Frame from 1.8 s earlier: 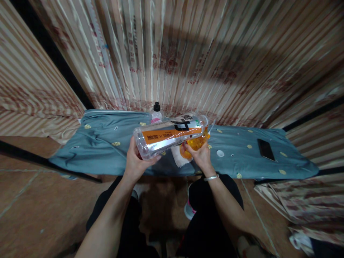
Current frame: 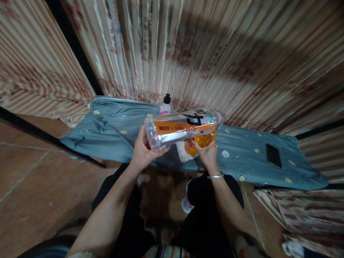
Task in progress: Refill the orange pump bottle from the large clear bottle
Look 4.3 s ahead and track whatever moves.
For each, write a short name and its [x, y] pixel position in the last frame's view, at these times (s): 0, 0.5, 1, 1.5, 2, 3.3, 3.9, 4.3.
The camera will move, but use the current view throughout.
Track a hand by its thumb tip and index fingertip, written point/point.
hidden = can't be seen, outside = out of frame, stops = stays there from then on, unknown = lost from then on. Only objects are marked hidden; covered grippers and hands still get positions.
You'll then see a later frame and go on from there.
left hand: [171, 150]/[155, 126] [170, 150]/[154, 127] [171, 150]/[154, 127] [169, 148]/[153, 126] [168, 148]/[152, 127] [166, 147]/[152, 127] stops

